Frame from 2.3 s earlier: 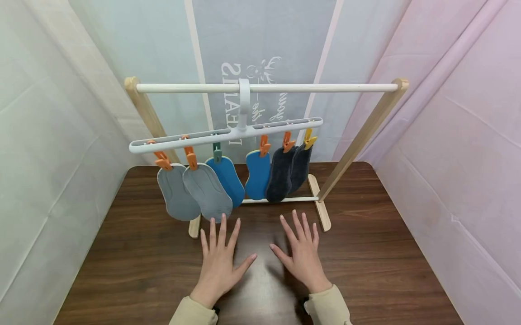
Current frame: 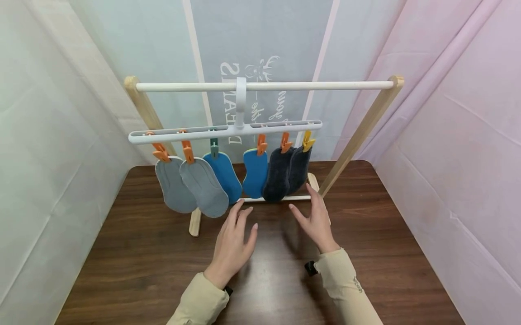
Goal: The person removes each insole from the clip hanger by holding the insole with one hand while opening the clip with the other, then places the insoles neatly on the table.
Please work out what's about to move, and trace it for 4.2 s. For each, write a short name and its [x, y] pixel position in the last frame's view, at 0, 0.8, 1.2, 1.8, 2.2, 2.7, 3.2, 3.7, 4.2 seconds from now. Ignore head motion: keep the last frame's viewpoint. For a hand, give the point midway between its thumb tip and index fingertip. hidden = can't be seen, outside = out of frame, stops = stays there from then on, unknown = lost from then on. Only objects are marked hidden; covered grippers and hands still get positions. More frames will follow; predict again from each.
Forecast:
black insole: [299, 169] [299, 169] [297, 172] [297, 183] [301, 188] [307, 190] [309, 202] [308, 206] [308, 208]
left hand: [258, 219] [258, 215] [256, 215] [259, 213] [277, 201] [314, 164] [319, 153] [317, 148] [317, 149]
right hand: [304, 196] [306, 179] [304, 176] [302, 188] [307, 192] [311, 194] [313, 196] stops

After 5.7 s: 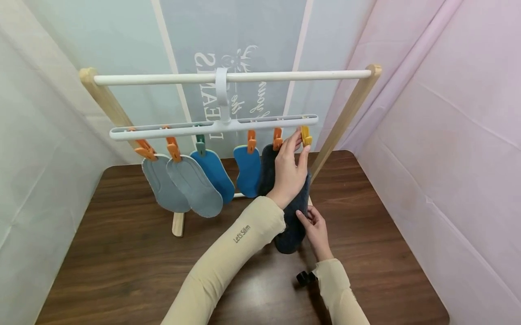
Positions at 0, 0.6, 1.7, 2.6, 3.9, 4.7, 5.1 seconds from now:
black insole: [295, 218] [295, 221] [289, 242] [285, 253] [283, 254] [283, 256] [288, 254]
left hand: [310, 136] [304, 134] [299, 138] [287, 142] [284, 145] [279, 148] [279, 148]
right hand: [303, 211] [304, 217] [297, 232] [294, 238] [295, 243] [292, 226] [286, 201]

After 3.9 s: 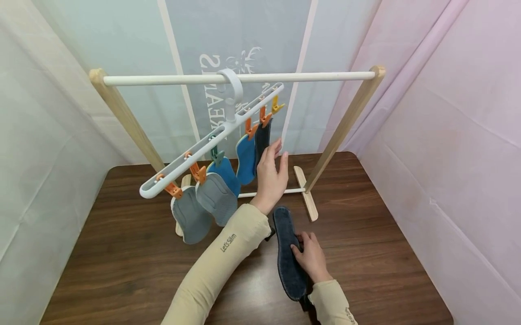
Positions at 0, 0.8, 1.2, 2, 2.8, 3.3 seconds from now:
black insole: [262, 143] [262, 143] [262, 143] [262, 143] [266, 139] [273, 139]
left hand: [288, 146] [284, 148] [283, 148] [283, 152] [279, 150] [278, 147]
right hand: [298, 243] [295, 226] [289, 202] [279, 159] [272, 145] [273, 147]

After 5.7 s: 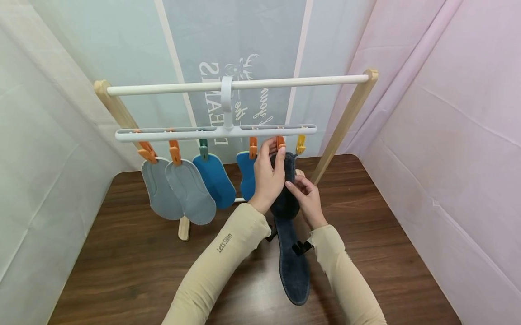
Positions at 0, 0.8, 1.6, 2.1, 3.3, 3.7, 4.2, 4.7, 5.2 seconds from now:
black insole: [287, 190] [282, 196] [290, 207] [294, 213] [297, 238] [295, 250] [292, 252] stops
white clip hanger: [226, 133] [227, 133] [230, 133] [235, 132] [239, 129] stops
left hand: [286, 142] [284, 142] [285, 144] [293, 142] [292, 149] [293, 156] [290, 161] [286, 164] [278, 162]
right hand: [291, 181] [291, 190] [301, 199] [304, 205] [304, 218] [299, 227] [295, 232] stops

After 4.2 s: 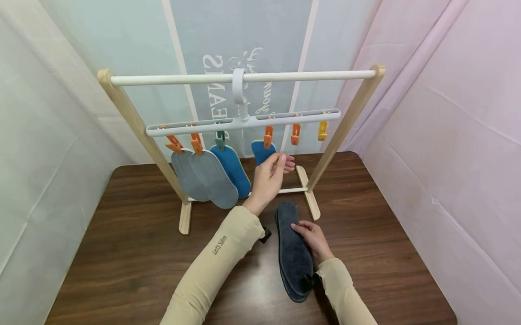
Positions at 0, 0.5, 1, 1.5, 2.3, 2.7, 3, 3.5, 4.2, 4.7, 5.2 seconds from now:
blue insole: [261, 154] [261, 154] [261, 154] [261, 154] [261, 154] [261, 154] [261, 154] [262, 162] [266, 170] [268, 175] [266, 177]
left hand: [294, 157] [290, 159] [282, 158] [278, 158] [269, 155] [267, 155] [267, 156] [261, 152] [261, 144] [266, 137] [271, 133]
right hand: [296, 228] [296, 231] [298, 230] [298, 228] [285, 187] [280, 178] [279, 174] [272, 179] [276, 187] [278, 189] [279, 191]

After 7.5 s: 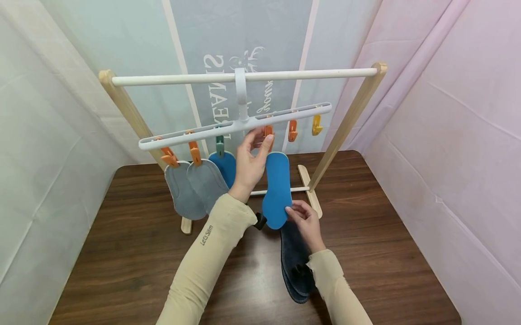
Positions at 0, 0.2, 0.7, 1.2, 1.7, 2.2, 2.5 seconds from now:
blue insole: [277, 191] [278, 193] [282, 201] [280, 209] [276, 215] [272, 222] [270, 229]
left hand: [274, 132] [274, 132] [276, 132] [276, 134] [276, 137] [275, 151] [274, 163]
right hand: [291, 208] [293, 210] [295, 217] [294, 223] [290, 228] [286, 233] [283, 238]

